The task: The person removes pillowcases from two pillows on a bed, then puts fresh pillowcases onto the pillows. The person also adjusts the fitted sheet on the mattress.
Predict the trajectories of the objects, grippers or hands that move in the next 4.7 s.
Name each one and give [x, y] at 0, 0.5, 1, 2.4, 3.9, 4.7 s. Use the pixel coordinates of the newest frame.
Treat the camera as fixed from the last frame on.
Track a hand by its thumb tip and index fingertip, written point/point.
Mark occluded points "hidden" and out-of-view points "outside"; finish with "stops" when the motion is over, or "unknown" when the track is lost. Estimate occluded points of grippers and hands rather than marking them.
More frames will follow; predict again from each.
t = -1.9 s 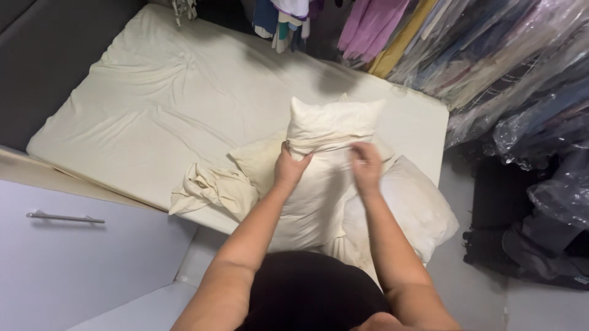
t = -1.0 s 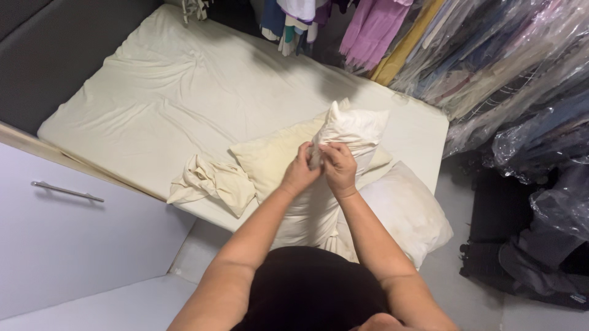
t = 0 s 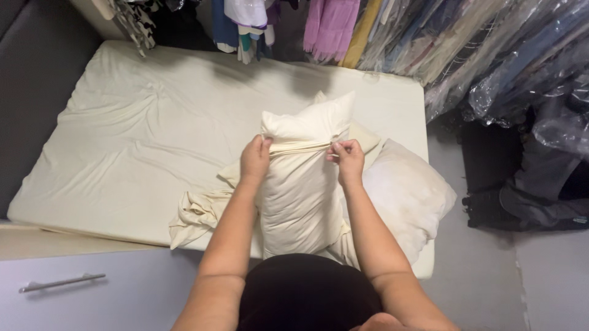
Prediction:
white pillow: [302, 179] [285, 170] [292, 164] [302, 201] [299, 186] [290, 178]
cream pillowcase: [302, 184] [287, 179] [292, 177] [302, 209] [308, 216] [302, 220]
left hand: [269, 140]/[265, 144] [285, 143]/[283, 127] [275, 131]/[281, 118] [262, 154]/[260, 151] [306, 192]/[287, 180] [287, 198]/[262, 172]
right hand: [336, 144]/[339, 145] [315, 142]/[316, 142] [356, 129]/[359, 130] [295, 191]/[292, 166] [330, 168]/[324, 155] [334, 153]/[326, 144]

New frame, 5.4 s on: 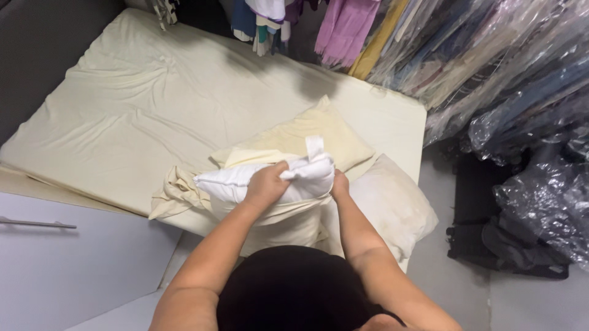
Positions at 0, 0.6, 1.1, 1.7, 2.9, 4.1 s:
white pillow: [281, 188] [238, 143] [263, 139] [280, 121] [277, 130] [285, 131]
cream pillowcase: [285, 225] [279, 188] [305, 177] [310, 177] [308, 189] [333, 165]
left hand: [291, 177]/[289, 171] [213, 129]/[205, 126] [250, 126]/[242, 122] [257, 152]/[242, 135] [247, 144]/[254, 135] [215, 166]/[219, 158]
right hand: [325, 168]/[330, 164] [318, 153]/[316, 158] [254, 187]/[249, 170] [275, 174]/[271, 171] [313, 168]/[326, 159] [346, 118]/[342, 115]

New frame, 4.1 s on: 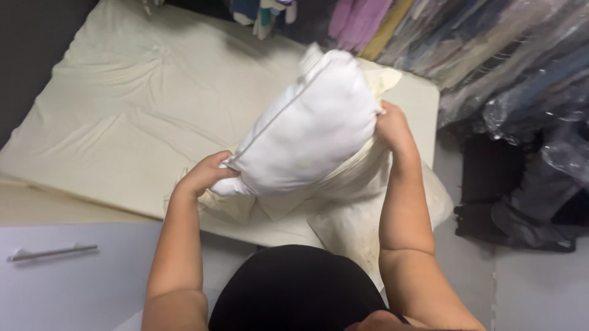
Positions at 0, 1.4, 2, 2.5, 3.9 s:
white pillow: [308, 133] [307, 169] [292, 209] [294, 217] [317, 216]
cream pillowcase: [359, 165] [383, 168] [381, 199] [376, 194] [376, 174]
left hand: [238, 176]/[240, 165] [277, 178]/[279, 173] [288, 244]/[289, 244] [300, 255]/[298, 255] [307, 220]/[310, 209]
right hand: [373, 116]/[368, 112] [373, 156]/[373, 146] [308, 164]/[318, 142] [325, 179]/[320, 175] [375, 172]/[374, 165]

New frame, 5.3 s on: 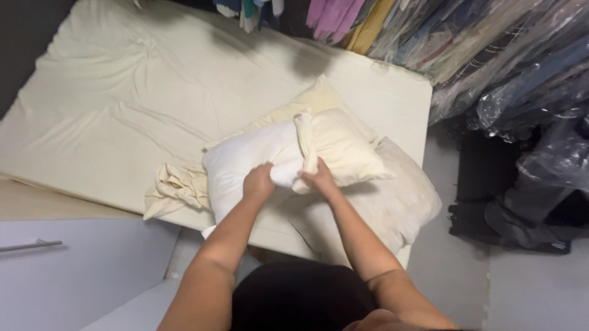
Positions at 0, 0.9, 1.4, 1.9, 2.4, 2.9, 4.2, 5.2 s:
white pillow: [262, 164] [284, 186] [237, 180] [280, 204] [281, 184] [263, 184] [274, 197] [248, 223]
cream pillowcase: [336, 149] [345, 143] [326, 140] [336, 109] [342, 91] [351, 169] [344, 161] [341, 179]
left hand: [270, 179]/[273, 170] [258, 187]/[266, 175] [280, 161]/[282, 143] [309, 166]/[316, 153] [279, 123]/[282, 111] [284, 231]/[293, 199] [271, 168]/[277, 163] [303, 202]/[313, 194]
right hand: [301, 174]/[309, 158] [361, 161]/[363, 153] [308, 148]/[309, 137] [332, 162]/[349, 149] [363, 163]/[369, 152] [331, 161]/[333, 156] [347, 174]/[353, 164] [419, 160]/[415, 158]

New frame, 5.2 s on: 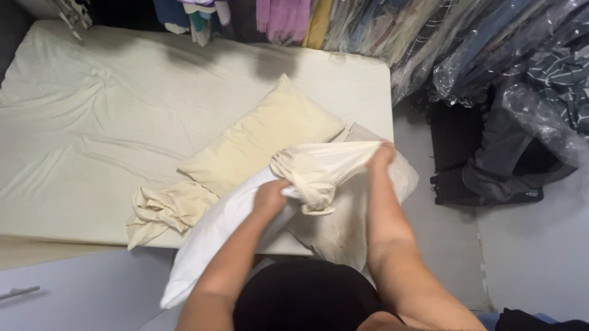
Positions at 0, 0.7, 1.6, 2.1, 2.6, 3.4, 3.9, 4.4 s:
white pillow: [230, 225] [216, 209] [242, 176] [218, 131] [218, 125] [382, 203] [379, 187] [380, 184]
cream pillowcase: [318, 167] [311, 155] [326, 162] [309, 191] [366, 159] [401, 249] [426, 215] [524, 173]
left hand: [282, 195]/[290, 186] [258, 166]/[257, 163] [217, 165]/[208, 163] [131, 125]/[140, 113] [223, 139]/[202, 116] [348, 198]/[329, 178] [316, 184]/[310, 177] [322, 199]/[297, 190]
right hand: [386, 136]/[382, 136] [312, 156]/[324, 135] [345, 150]/[344, 126] [332, 186]/[337, 180] [420, 122]/[410, 117] [447, 201]/[441, 198] [443, 174]/[448, 165] [563, 157]/[558, 147]

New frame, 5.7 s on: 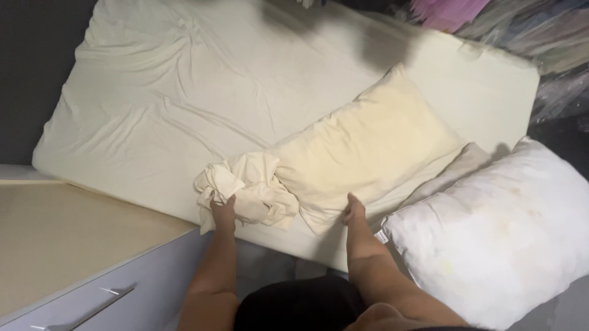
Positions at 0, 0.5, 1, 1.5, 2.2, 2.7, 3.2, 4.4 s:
pillow in pale yellow pillowcase: [364, 152] [380, 136] [470, 177] [400, 249] [335, 224] [431, 224] [438, 242] [338, 276]
crumpled cream pillowcase: [244, 191] [233, 207] stops
left hand: [233, 196]/[214, 198] [296, 186]/[280, 149] [422, 140]/[409, 114] [319, 215]/[326, 141] [199, 235]/[223, 178] [315, 167]/[317, 170] [411, 256]/[429, 228] [377, 225]/[372, 205]
right hand: [349, 189]/[348, 196] [426, 121]/[418, 113] [583, 148]/[550, 123] [386, 222]/[364, 223] [491, 174]/[475, 151] [578, 190]/outside [453, 161]/[464, 162] [378, 202]/[381, 195]

